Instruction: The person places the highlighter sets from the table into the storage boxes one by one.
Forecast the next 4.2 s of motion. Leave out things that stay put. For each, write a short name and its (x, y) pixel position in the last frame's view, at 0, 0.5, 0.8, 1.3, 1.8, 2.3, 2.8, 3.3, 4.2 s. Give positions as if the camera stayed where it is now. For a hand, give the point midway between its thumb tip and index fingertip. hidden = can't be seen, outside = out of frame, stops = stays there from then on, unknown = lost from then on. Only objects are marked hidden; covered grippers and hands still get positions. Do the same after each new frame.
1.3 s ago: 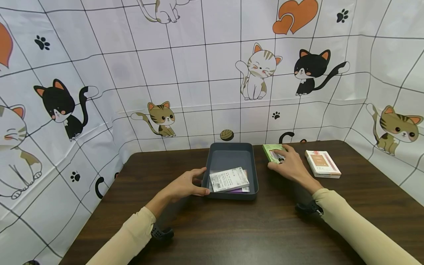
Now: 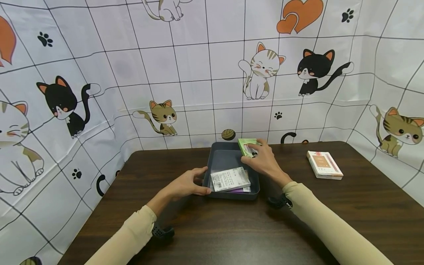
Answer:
green highlighter box: (250, 149) (237, 148) (233, 149) (228, 151) (228, 153) (225, 154) (222, 159) stops
right hand: (244, 151) (231, 150) (228, 150) (221, 152) (220, 154) (215, 154) (216, 154) (220, 153) (243, 147)

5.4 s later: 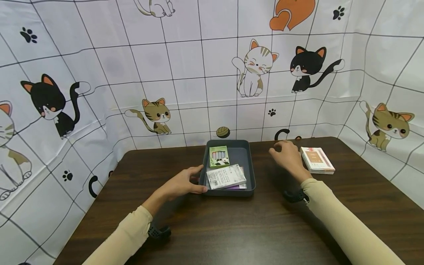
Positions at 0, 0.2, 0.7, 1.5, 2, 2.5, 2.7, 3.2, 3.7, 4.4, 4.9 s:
white and orange highlighter box: (317, 160) (317, 160) (317, 160) (317, 160) (317, 160) (316, 160) (316, 160) (310, 155) (300, 152) (274, 147) (264, 147)
right hand: (270, 146) (274, 147) (287, 148) (309, 150) (307, 156) (307, 156) (307, 156) (302, 151) (293, 148) (268, 144) (259, 145)

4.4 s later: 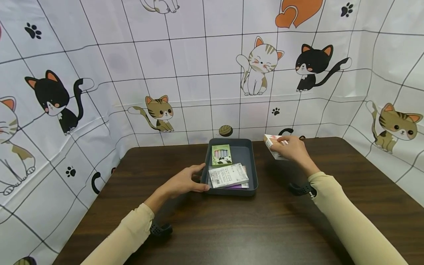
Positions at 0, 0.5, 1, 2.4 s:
white and orange highlighter box: (278, 146) (268, 146) (248, 147) hidden
right hand: (272, 143) (262, 144) (243, 144) unknown

